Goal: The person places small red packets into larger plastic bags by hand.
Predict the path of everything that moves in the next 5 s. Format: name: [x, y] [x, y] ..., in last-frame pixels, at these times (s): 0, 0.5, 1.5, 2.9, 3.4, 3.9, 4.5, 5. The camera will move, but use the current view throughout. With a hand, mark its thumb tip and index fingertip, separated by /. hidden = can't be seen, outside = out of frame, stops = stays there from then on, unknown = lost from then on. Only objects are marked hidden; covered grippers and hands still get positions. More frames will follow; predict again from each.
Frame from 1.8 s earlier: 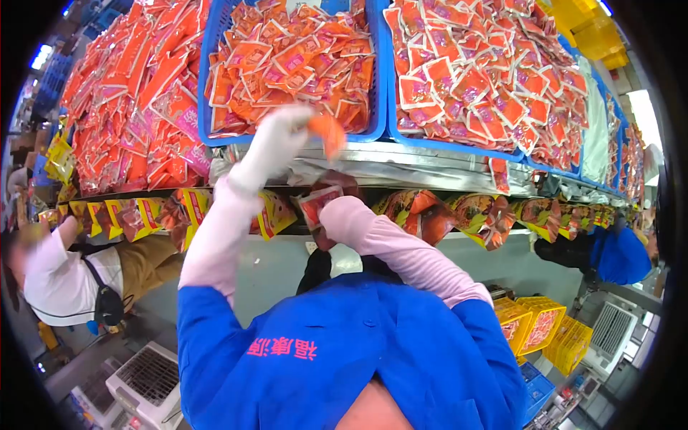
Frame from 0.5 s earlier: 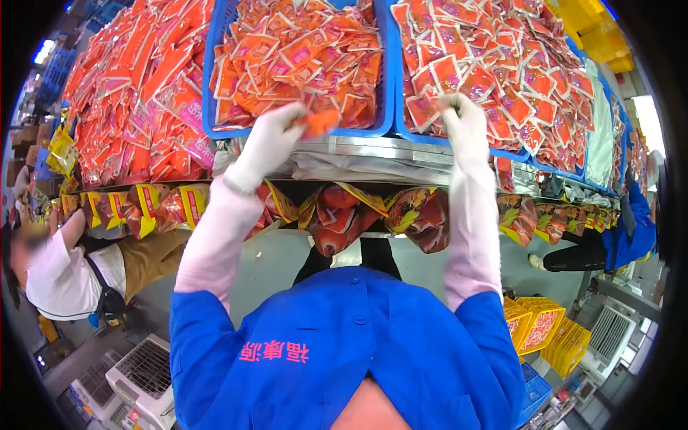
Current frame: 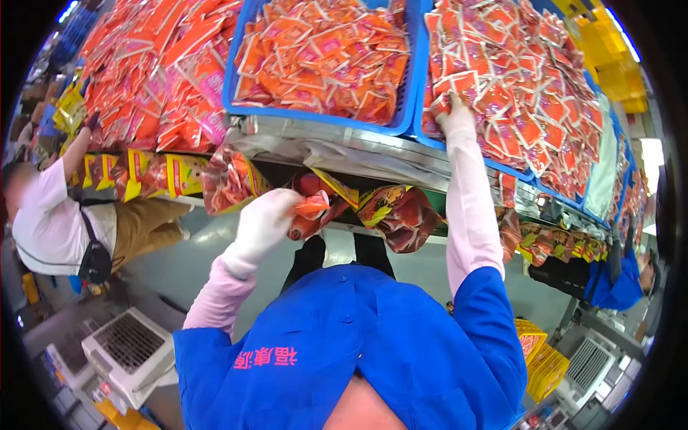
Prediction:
white-edged red packet: hidden hidden [451, 121] [300, 117] hidden hidden hidden hidden
white-edged red packet: hidden hidden hidden hidden hidden [464, 94] [412, 134] hidden
yellow and clear plastic bag: [320, 202] [286, 189] [143, 172] [143, 172] [143, 172] hidden hidden hidden
yellow and clear plastic bag: [400, 215] [400, 215] [400, 215] [225, 179] [175, 167] stops
yellow and clear plastic bag: hidden [470, 226] [470, 226] [470, 226] [300, 188] [212, 172] stops
yellow and clear plastic bag: hidden hidden hidden hidden [353, 194] [353, 194] [353, 194] [294, 186]
left hand: [290, 213]/[297, 199] [276, 226]/[277, 224] [264, 184]/[274, 169] [241, 212]/[231, 199] [305, 229]/[305, 226] [310, 130]/[300, 121] [314, 196]/[324, 185] [280, 227]/[277, 224]
right hand: [436, 107]/[450, 100] [285, 207]/[284, 204] [470, 102]/[473, 101] [304, 104]/[304, 95] [306, 209]/[312, 208] [448, 105]/[457, 94] [398, 160]/[389, 142] [296, 205]/[300, 203]

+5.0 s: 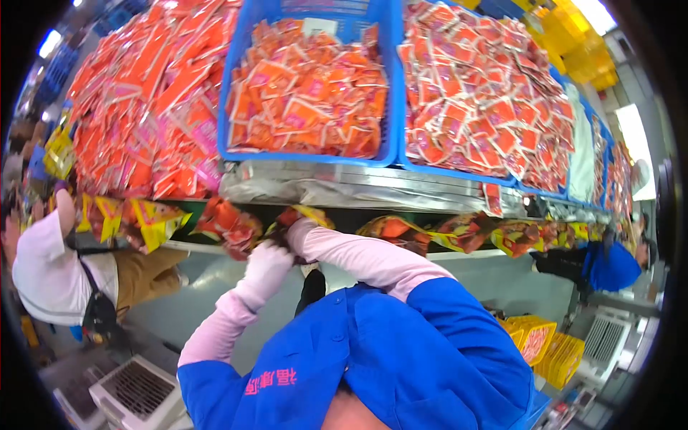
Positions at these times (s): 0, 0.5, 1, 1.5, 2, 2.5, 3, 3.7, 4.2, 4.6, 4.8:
small orange-red packets: hidden hidden hidden hidden hidden [295, 202] [283, 277] [364, 250] hidden hidden hidden
yellow and clear plastic bag: [298, 226] [247, 224] [247, 224] [247, 224] hidden hidden hidden hidden hidden hidden hidden
yellow and clear plastic bag: [396, 232] [396, 232] [337, 235] [314, 229] [323, 223] [323, 223] hidden hidden hidden hidden hidden
yellow and clear plastic bag: hidden hidden [417, 214] [417, 214] [417, 214] [335, 231] [282, 243] [274, 220] [274, 220] hidden hidden
yellow and clear plastic bag: hidden hidden hidden hidden hidden hidden hidden [365, 224] [324, 219] [302, 237] [302, 237]
left hand: [288, 265]/[285, 263] [312, 124]/[308, 121] [335, 268]/[326, 253] [306, 269]/[304, 253] [306, 99]/[303, 94] [288, 211]/[282, 202] [279, 273]/[276, 252] [355, 259]/[359, 242] [317, 262]/[318, 261] [308, 150]/[303, 147] [297, 123]/[296, 122]
right hand: [298, 243]/[301, 241] [427, 147]/[423, 134] [339, 256]/[338, 252] [398, 166]/[395, 156] [461, 141]/[454, 137] [317, 240]/[319, 237] [298, 235]/[290, 223] [432, 139]/[435, 133] [320, 252]/[321, 249] [431, 148]/[435, 139] [439, 147]/[444, 147]

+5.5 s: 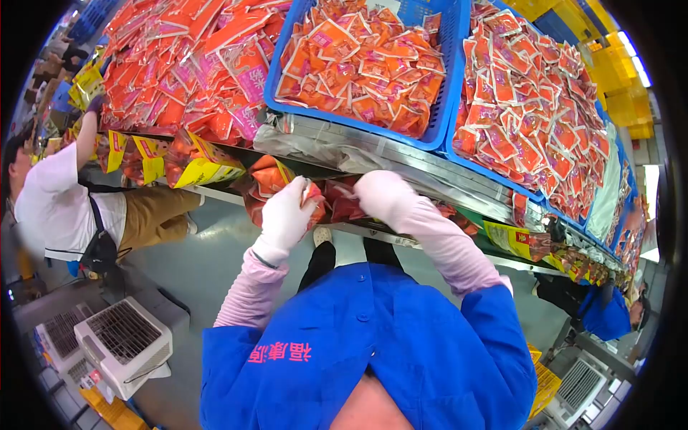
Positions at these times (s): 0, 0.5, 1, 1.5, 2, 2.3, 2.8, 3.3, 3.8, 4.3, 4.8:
small orange-red packet: [312, 200] [375, 190] hidden hidden hidden hidden hidden hidden hidden hidden hidden
white-edged red packet: hidden [469, 136] [411, 217] hidden hidden hidden hidden hidden hidden hidden hidden
small orange-red packet: hidden hidden hidden hidden [391, 99] [476, 218] hidden hidden hidden hidden hidden
white-edged red packet: hidden hidden hidden hidden [473, 132] [511, 179] hidden hidden hidden hidden hidden
white-edged red packet: hidden hidden hidden hidden hidden hidden hidden [464, 130] [483, 224] hidden hidden
yellow and clear plastic bag: [274, 188] [320, 180] [320, 180] hidden hidden hidden hidden hidden hidden hidden hidden
yellow and clear plastic bag: hidden [438, 210] [375, 205] [361, 207] [335, 200] [335, 200] [335, 200] hidden hidden hidden hidden
yellow and clear plastic bag: hidden hidden hidden hidden [481, 217] [481, 217] [419, 209] [387, 211] [387, 211] [387, 211] hidden
yellow and clear plastic bag: hidden hidden hidden hidden hidden hidden [532, 221] [532, 221] [485, 232] [444, 230] [423, 214]
left hand: [323, 197]/[307, 187] [379, 193]/[377, 176] [374, 241]/[380, 232] [359, 195]/[361, 181] [374, 105]/[375, 102] [457, 206]/[469, 207] [401, 235]/[398, 235] [405, 122]/[399, 117] [461, 228]/[462, 218] [436, 212]/[437, 207] [413, 118]/[411, 116]
right hand: [347, 202]/[354, 201] [457, 135]/[459, 130] [415, 215]/[409, 204] [381, 213]/[379, 202] [477, 142]/[476, 143] [510, 189]/[502, 184] [389, 226]/[392, 224] [471, 137]/[471, 130] [489, 225]/[484, 215] [423, 210]/[424, 208] [518, 161]/[516, 158]

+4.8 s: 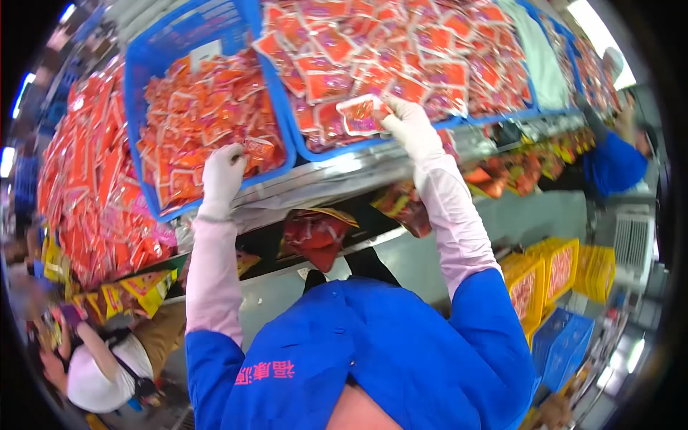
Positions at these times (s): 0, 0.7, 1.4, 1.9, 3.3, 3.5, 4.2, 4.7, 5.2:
small orange-red packet: hidden hidden [277, 151] [368, 214] hidden hidden hidden hidden hidden
white-edged red packet: hidden hidden [399, 116] [395, 213] hidden hidden hidden hidden hidden
white-edged red packet: hidden hidden hidden hidden hidden hidden [392, 123] [400, 231] hidden
yellow and clear plastic bag: [406, 206] [370, 207] [327, 235] [327, 235] hidden hidden hidden hidden hidden
yellow and clear plastic bag: hidden [437, 210] [437, 210] [387, 232] [288, 242] [288, 242] hidden hidden hidden
yellow and clear plastic bag: hidden hidden hidden [467, 202] [382, 222] [369, 208] [312, 243] [312, 243] hidden
yellow and clear plastic bag: hidden hidden hidden hidden [453, 205] [453, 205] [453, 205] [390, 227] [277, 295]
left hand: [249, 160]/[249, 158] [360, 251]/[356, 251] [269, 164]/[270, 158] [366, 235]/[363, 229] [366, 251]/[363, 235] [354, 250]/[350, 251] [262, 131]/[260, 127] [376, 254]/[380, 233] [302, 205]/[301, 189]
right hand: [375, 116]/[377, 112] [360, 233]/[364, 228] [412, 103]/[405, 99] [401, 210]/[393, 202] [386, 232]/[384, 223] [353, 227]/[359, 221] [399, 133]/[391, 119] [407, 234]/[402, 226] [346, 177]/[336, 165]

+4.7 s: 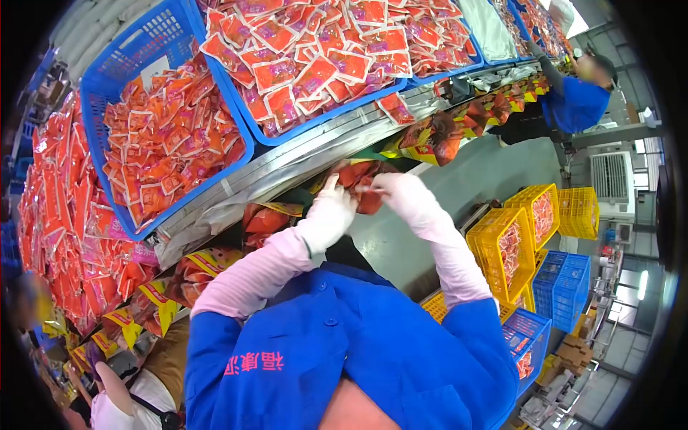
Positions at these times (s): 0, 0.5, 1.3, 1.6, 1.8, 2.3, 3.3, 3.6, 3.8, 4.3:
small orange-red packet: hidden hidden [277, 147] [397, 175] hidden hidden hidden hidden hidden hidden
white-edged red packet: hidden hidden [307, 117] [409, 148] hidden hidden hidden hidden hidden hidden
small orange-red packet: hidden hidden hidden hidden hidden hidden [275, 165] [223, 235] [235, 236] hidden
yellow and clear plastic bag: [355, 183] [245, 242] [245, 242] [245, 242] [245, 242] hidden hidden hidden hidden hidden
yellow and clear plastic bag: hidden hidden [355, 176] [369, 186] [344, 182] [311, 205] hidden hidden hidden hidden
yellow and clear plastic bag: hidden hidden hidden hidden hidden hidden hidden [291, 218] [291, 218] [249, 245]
left hand: [351, 222]/[350, 200] [267, 183]/[263, 167] [271, 153]/[269, 142] [369, 220]/[370, 187] [336, 213]/[335, 210] [300, 228]/[296, 230] [268, 165]/[267, 160] [217, 237]/[216, 225] [227, 241]/[226, 229] [272, 267]/[266, 260]
right hand: [376, 192]/[369, 186] [305, 150]/[293, 142] [321, 121]/[316, 103] [394, 175]/[390, 149] [352, 198]/[347, 196] [327, 220]/[328, 211] [281, 141]/[277, 132] [285, 106]/[284, 97] [274, 115]/[264, 94] [266, 228]/[264, 228]

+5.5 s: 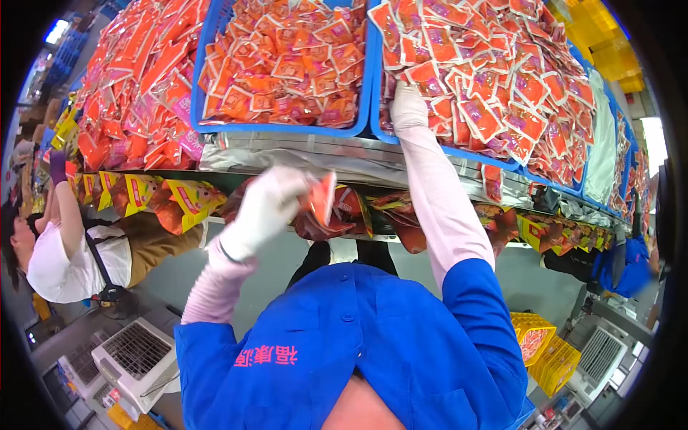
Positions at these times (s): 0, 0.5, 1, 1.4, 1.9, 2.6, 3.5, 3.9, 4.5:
small orange-red packet: hidden hidden [290, 104] [287, 138] hidden hidden hidden hidden hidden
white-edged red packet: hidden hidden [422, 77] [456, 89] hidden hidden hidden hidden hidden
yellow and clear plastic bag: [339, 213] [297, 199] [250, 200] [250, 200] hidden hidden hidden hidden hidden
yellow and clear plastic bag: hidden [342, 212] [342, 212] [342, 212] [288, 197] [255, 198] hidden hidden hidden
yellow and clear plastic bag: hidden hidden hidden hidden [345, 221] [345, 221] [258, 207] [231, 212] [216, 206]
left hand: [301, 195]/[308, 183] [281, 236]/[280, 236] [291, 115]/[281, 106] [277, 142]/[280, 140] [272, 236]/[271, 236] [251, 128]/[258, 121] [261, 235]/[259, 234] [235, 208]/[226, 202] [290, 215]/[296, 208]
right hand: [397, 97]/[401, 88] [300, 221]/[302, 219] [412, 92]/[433, 77] [431, 103]/[434, 91] [285, 208]/[292, 200] [438, 124]/[443, 119] [286, 223]/[285, 216] [245, 210]/[249, 207] [364, 208]/[366, 186]

